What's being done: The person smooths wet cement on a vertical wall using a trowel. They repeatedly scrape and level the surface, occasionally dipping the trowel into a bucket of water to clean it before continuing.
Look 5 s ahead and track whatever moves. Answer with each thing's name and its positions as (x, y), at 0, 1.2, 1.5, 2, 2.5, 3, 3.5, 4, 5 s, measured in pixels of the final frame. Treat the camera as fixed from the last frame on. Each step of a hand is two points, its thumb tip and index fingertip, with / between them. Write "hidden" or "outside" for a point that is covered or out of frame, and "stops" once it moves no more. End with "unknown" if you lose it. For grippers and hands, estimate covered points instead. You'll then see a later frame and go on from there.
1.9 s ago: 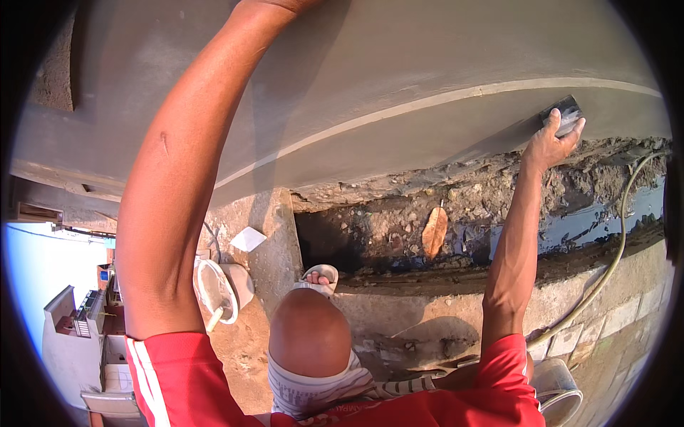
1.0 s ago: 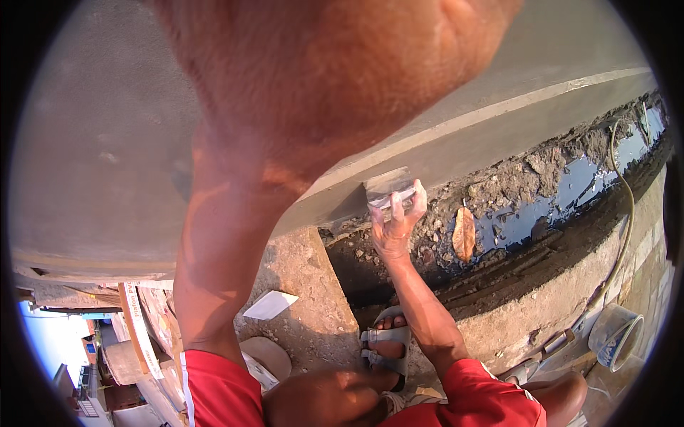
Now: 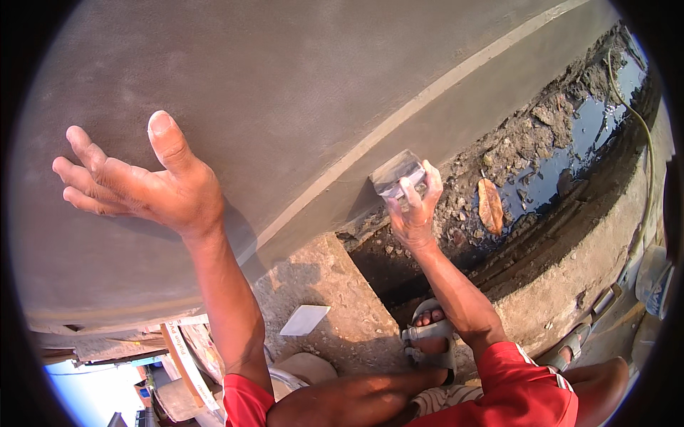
dark sponge block: (399, 176) (451, 122) (412, 162) (512, 98) (389, 228) (440, 157) (520, 105) (449, 150) (479, 141)
left hand: (171, 108)/(86, 125) (147, 109)/(80, 123) (145, 113)/(77, 129) (145, 108)/(73, 132) (149, 111)/(79, 131) (156, 107)/(84, 122) (169, 103)/(88, 112) (173, 105)/(96, 111) (157, 115)/(93, 112)
right hand: (390, 193)/(403, 172) (420, 149)/(459, 127) (401, 184)/(420, 162) (494, 106)/(524, 98) (377, 234)/(406, 219) (421, 167)/(453, 160) (507, 113)/(533, 111) (418, 166)/(458, 147) (459, 148)/(488, 136)

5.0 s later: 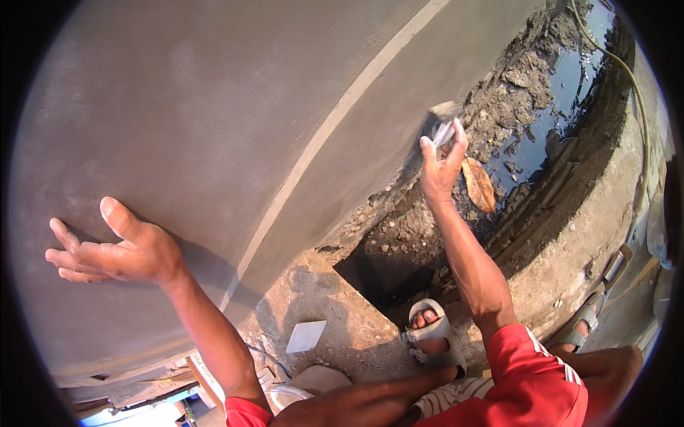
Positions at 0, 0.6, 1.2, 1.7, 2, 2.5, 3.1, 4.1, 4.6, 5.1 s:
dark sponge block: (441, 125) (466, 54) (500, 28) (447, 29) (447, 78) (394, 109) (422, 83) (468, 106) (474, 88) (498, 9)
left hand: (107, 196)/(59, 209) (105, 201)/(61, 218) (110, 198)/(61, 212) (111, 200)/(62, 212) (113, 197)/(60, 214) (114, 198)/(62, 215) (122, 191)/(68, 207) (127, 185)/(67, 202) (114, 200)/(66, 216) (112, 209)/(71, 219)
right hand: (422, 138)/(451, 118) (442, 74)/(473, 56) (486, 28)/(509, 19) (418, 65)/(460, 34) (422, 96)/(460, 71) (364, 148)/(408, 111) (396, 119)/(450, 82) (453, 113)/(481, 99) (454, 97)/(481, 81) (468, 32)/(498, 13)

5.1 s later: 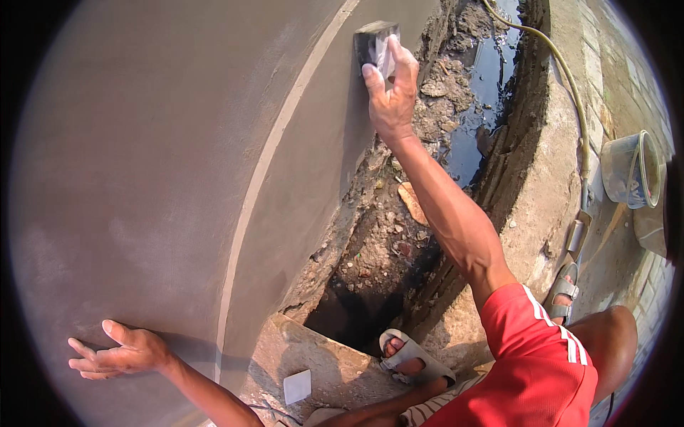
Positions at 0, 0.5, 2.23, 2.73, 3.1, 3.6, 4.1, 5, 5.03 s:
dark sponge block: (377, 48) (398, 19) (531, 245) stops
small rectangular finishing trowel: (577, 233) (577, 233) (577, 233) (586, 244) (554, 251) (352, 370) (319, 381) (343, 287) (339, 285)
right hand: (357, 80)/(383, 48) (388, 31)/(412, 17) (578, 200)/(575, 197) (594, 236)/(588, 232) (565, 229)/(551, 226) (391, 323)/(372, 310) (326, 336)/(310, 318) (338, 257)/(324, 247) (338, 255)/(323, 246)

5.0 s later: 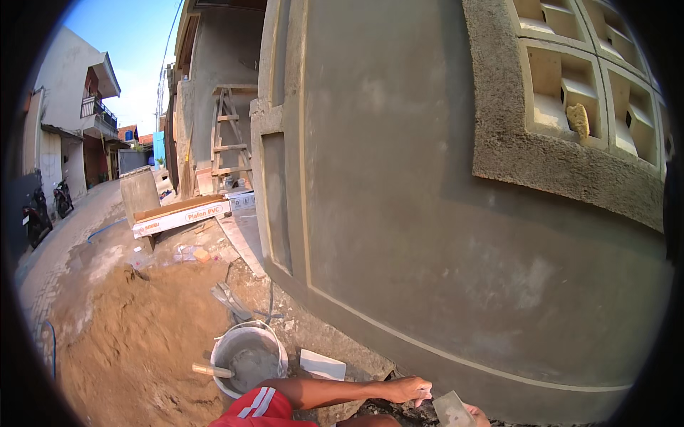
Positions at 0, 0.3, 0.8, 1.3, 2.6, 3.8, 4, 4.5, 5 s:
small rectangular finishing trowel: (452, 410) (446, 407) (443, 406) (444, 403) (426, 404) outside (396, 426) (409, 414) (396, 411)
left hand: (426, 399)/(423, 398) (434, 416)/(432, 410) (425, 415)/(423, 419) (426, 417)/(425, 422) (385, 414)/(383, 416) (376, 418)/(369, 420) (382, 417)/(376, 416) (371, 402)/(371, 400) (376, 408)/(382, 403)
right hand: (462, 408)/(456, 401) (458, 407)/(452, 400) (451, 406)/(443, 402) (453, 402)/(442, 398) (436, 411)/(426, 402) outside outside (413, 424)/(416, 415) outside/(402, 412)

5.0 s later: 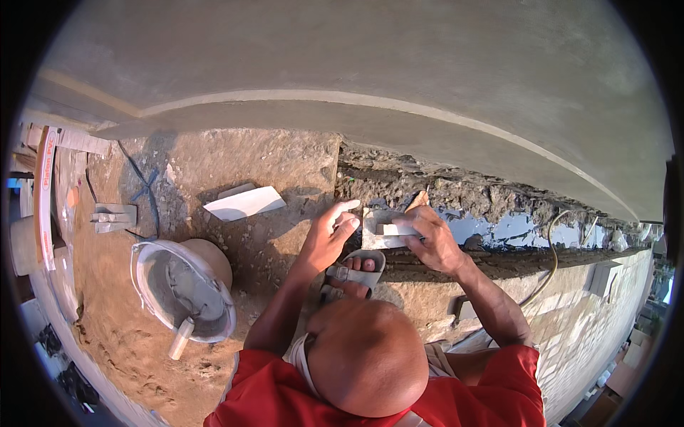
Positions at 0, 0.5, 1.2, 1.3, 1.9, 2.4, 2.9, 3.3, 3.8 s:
left hand: (355, 223)/(356, 206) (368, 225)/(369, 214) (360, 216)/(361, 213) (362, 214)/(363, 206) (378, 228)/(379, 222) (366, 208)/(367, 199) (386, 224)/(378, 222) (384, 231)/(378, 230) (378, 229)/(378, 224)
right hand: (408, 239)/(396, 221) (410, 242)/(394, 230) (413, 246)/(393, 232) (413, 245)/(394, 232) (418, 244)/(399, 234) (422, 235)/(408, 222) (422, 238)/(406, 226) stops

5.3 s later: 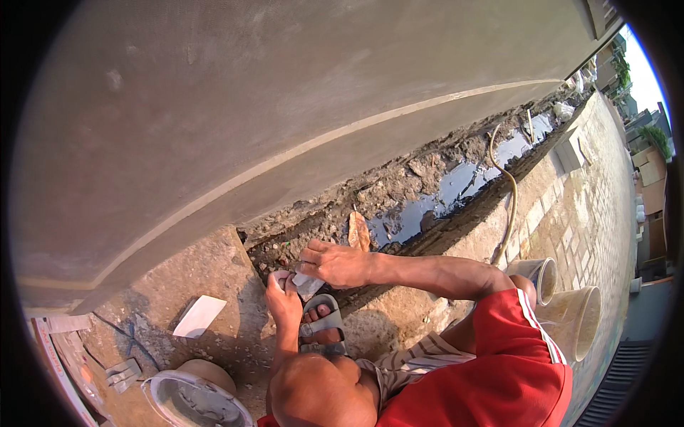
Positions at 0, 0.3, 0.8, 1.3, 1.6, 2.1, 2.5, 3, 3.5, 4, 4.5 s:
small rectangular finishing trowel: (306, 282) (305, 274) (312, 280) (311, 281) (322, 254) (320, 260) (319, 259) (356, 228) (480, 200) (591, 317) (567, 368)
cement bucket with wooden-handled trowel: (196, 397) (196, 397) (196, 397) (196, 397) (196, 397) (196, 397) (204, 408) (198, 400) (435, 284) (569, 308) (517, 343)
left hand: (289, 277)/(286, 275) (279, 276)/(276, 274) (300, 278)/(299, 272) (284, 268)/(281, 267) (280, 273)/(276, 269) (228, 339)/(201, 318) (155, 377)/(150, 377) (142, 417)/(140, 409) (399, 364)/(292, 313) (598, 276)/(578, 292) (553, 343)/(540, 353)
right hand: (322, 277)/(303, 268) (322, 273)/(303, 266) (331, 268)/(308, 270) (327, 266)/(306, 270) (331, 247)/(313, 242) (330, 248)/(314, 245) (328, 252)/(316, 249) (370, 217)/(357, 213) (492, 202)/(486, 191) (598, 323)/(604, 312) (570, 377)/(573, 370)

